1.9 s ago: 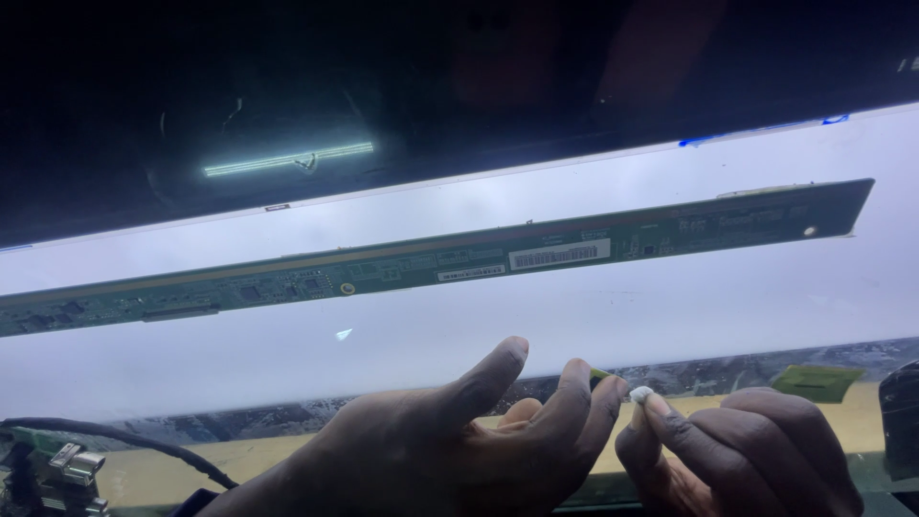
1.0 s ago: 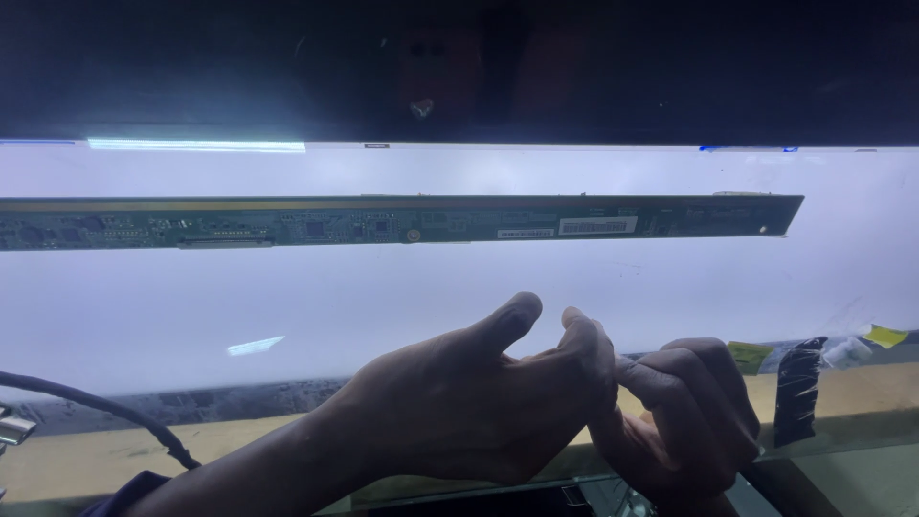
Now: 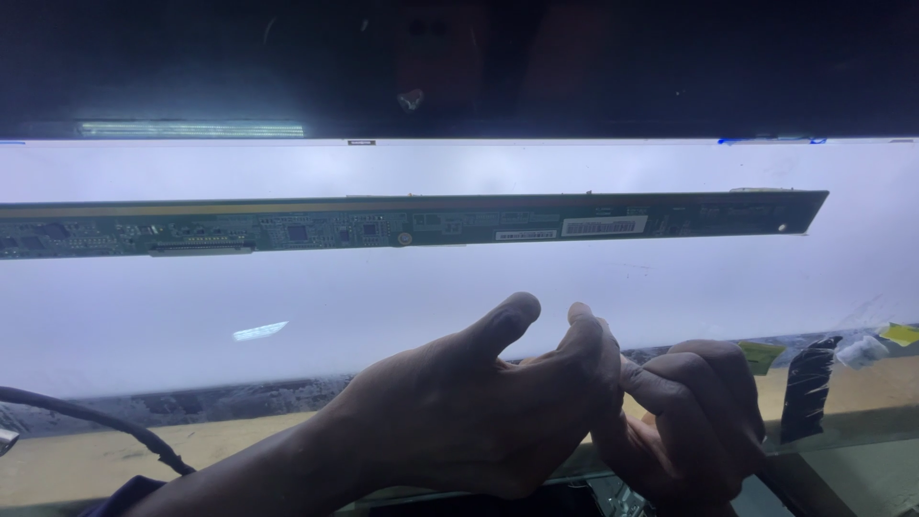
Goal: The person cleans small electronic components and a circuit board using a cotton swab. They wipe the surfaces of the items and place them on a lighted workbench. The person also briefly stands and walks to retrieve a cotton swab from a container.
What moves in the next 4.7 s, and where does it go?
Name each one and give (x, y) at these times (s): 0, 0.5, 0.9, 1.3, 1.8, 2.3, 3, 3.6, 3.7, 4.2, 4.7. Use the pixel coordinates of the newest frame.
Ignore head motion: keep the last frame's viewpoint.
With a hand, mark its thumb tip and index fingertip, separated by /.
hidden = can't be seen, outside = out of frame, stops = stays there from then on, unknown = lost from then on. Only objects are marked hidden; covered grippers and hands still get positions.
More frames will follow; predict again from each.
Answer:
left hand: (573, 375)/(584, 357) (573, 361)/(599, 348) (574, 360)/(595, 348) (569, 364)/(599, 350) (580, 355)/(603, 350) (582, 347)/(606, 352) (592, 375)/(601, 358) (579, 362)/(599, 355) (579, 365)/(598, 357) (573, 361)/(599, 354) (583, 371)/(595, 357)
right hand: (612, 350)/(622, 380) (617, 357)/(627, 377) (618, 351)/(625, 381) (624, 351)/(628, 382) (606, 353)/(618, 374) (624, 359)/(634, 368) (614, 369)/(632, 375) stops

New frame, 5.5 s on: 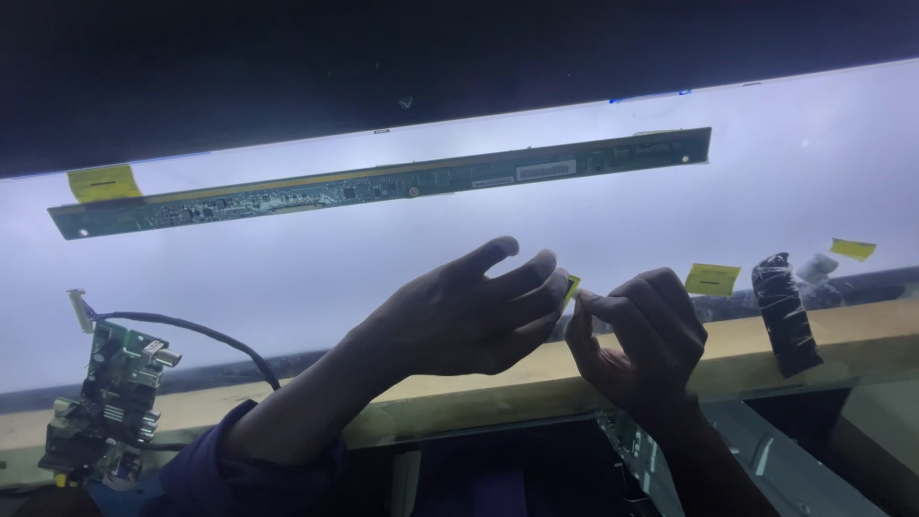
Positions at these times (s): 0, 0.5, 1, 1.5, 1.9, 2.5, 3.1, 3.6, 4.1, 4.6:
small white cotton wad: (577, 296) (731, 320) (897, 346) (887, 232) stops
yellow film chip with dark center: (570, 289) (552, 289) (548, 288) (548, 288) (548, 288) (548, 288) (548, 288) hidden hidden hidden
left hand: (550, 312)/(558, 296) (529, 314)/(575, 322) (571, 348)/(678, 349) (783, 476)/(904, 484) (818, 504)/outside (807, 508)/outside (895, 495)/outside (873, 393)/outside (877, 369)/outside (913, 382)/outside
right hand: (586, 293)/(591, 319) outside outside outside outside outside unknown

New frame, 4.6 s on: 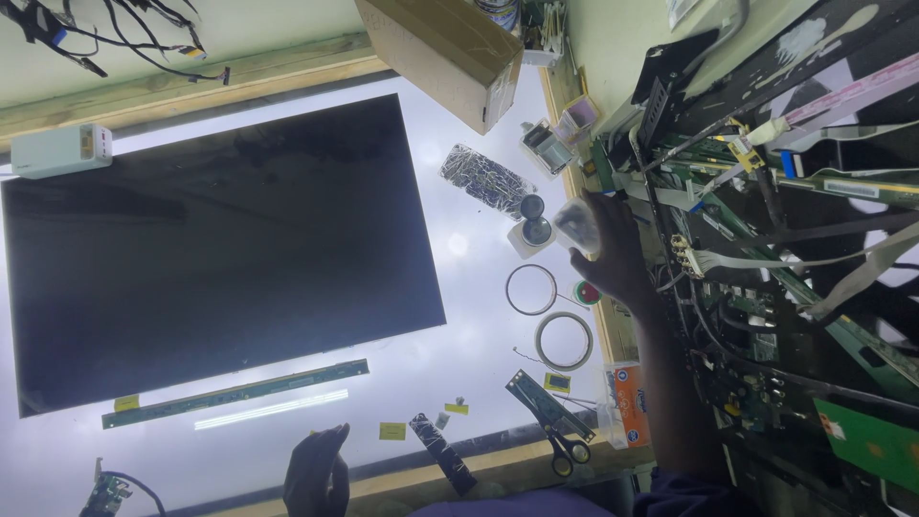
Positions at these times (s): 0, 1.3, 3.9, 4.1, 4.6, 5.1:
left hand: (325, 449)/(345, 429) (307, 467)/(322, 437) outside outside outside outside
right hand: (573, 243)/(586, 192) (461, 90)/(497, 45) unknown

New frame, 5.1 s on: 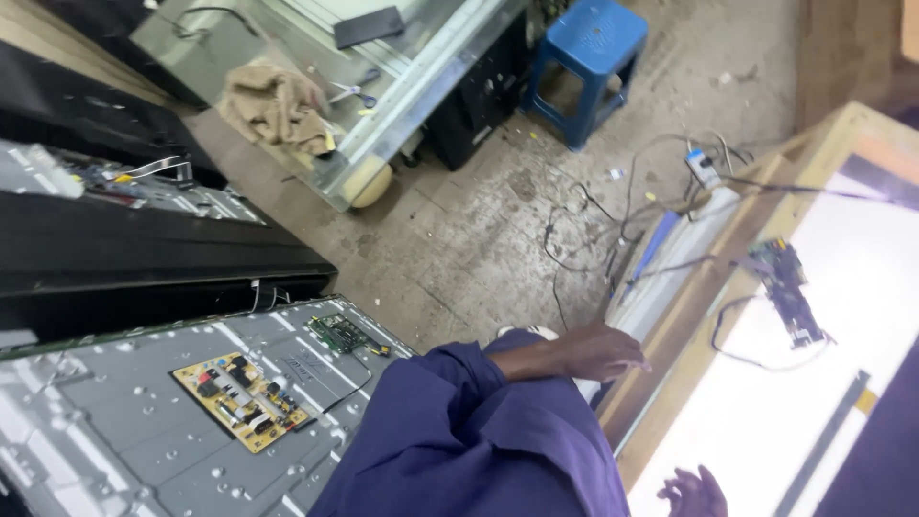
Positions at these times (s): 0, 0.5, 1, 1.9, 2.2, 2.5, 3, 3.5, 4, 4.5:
fresh white cotton wad: hidden hidden hidden (671, 223) (671, 223) (644, 227) (650, 178) (727, 280) (743, 418) (728, 459)
left hand: (626, 362)/(648, 372) (646, 381)/(659, 394) (600, 363)/(583, 359) (564, 228)/(565, 222) (544, 216)/(543, 227) unknown
right hand: (700, 475)/(679, 467) (702, 480)/(717, 471) (672, 386)/(672, 382) (638, 263)/(634, 265) (668, 267)/(679, 272) (640, 274)/(642, 275) (618, 219)/(617, 221) (674, 291)/(667, 291) (689, 385)/(692, 385) (679, 426)/(682, 429)

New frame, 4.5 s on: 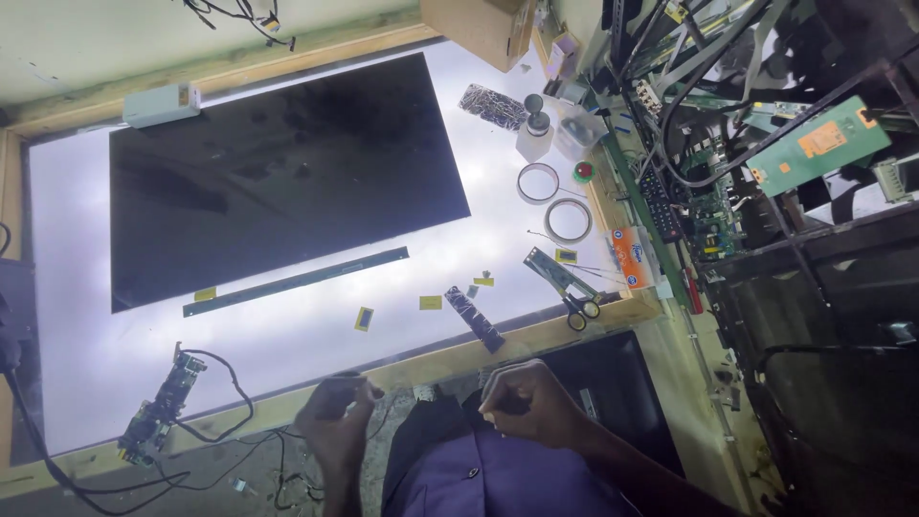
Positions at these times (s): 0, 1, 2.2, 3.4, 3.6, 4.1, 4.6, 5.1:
fresh white cotton wad: (487, 416) (371, 332) (364, 335) (490, 113) (491, 114) (487, 121) (486, 127) (488, 134)
left hand: (382, 386)/(382, 384) (418, 334)/(419, 328) (419, 340)/(409, 332) (342, 373)/(346, 367) (339, 375)/(343, 369) (337, 380)/(342, 373) (334, 389)/(339, 383) (336, 398)/(338, 393)
right hand: (484, 407)/(485, 407) (426, 336)/(426, 332) (430, 341)/(425, 336) (539, 118)/(533, 119) stops

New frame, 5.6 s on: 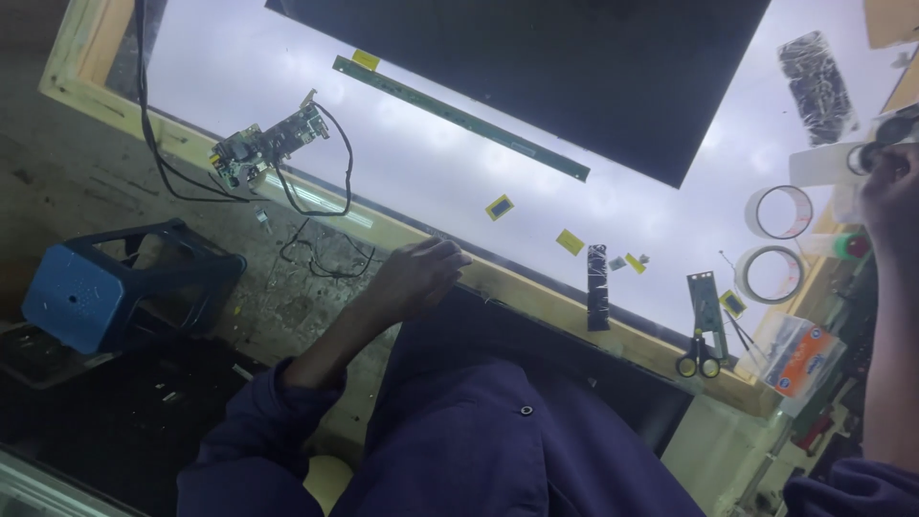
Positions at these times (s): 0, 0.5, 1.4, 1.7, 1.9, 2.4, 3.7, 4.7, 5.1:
left hand: (457, 273)/(468, 263) (472, 210)/(492, 209) (476, 202)/(479, 197) (476, 199)/(472, 199) (474, 195)/(485, 190) (476, 202)/(469, 200) (474, 198)/(488, 194) stops
right hand: (880, 157)/(871, 161) (600, 233)/(591, 243) (492, 208)/(498, 218) (490, 210)/(498, 220) (507, 214)/(505, 220) (490, 207)/(495, 218) (501, 208)/(499, 216) stops

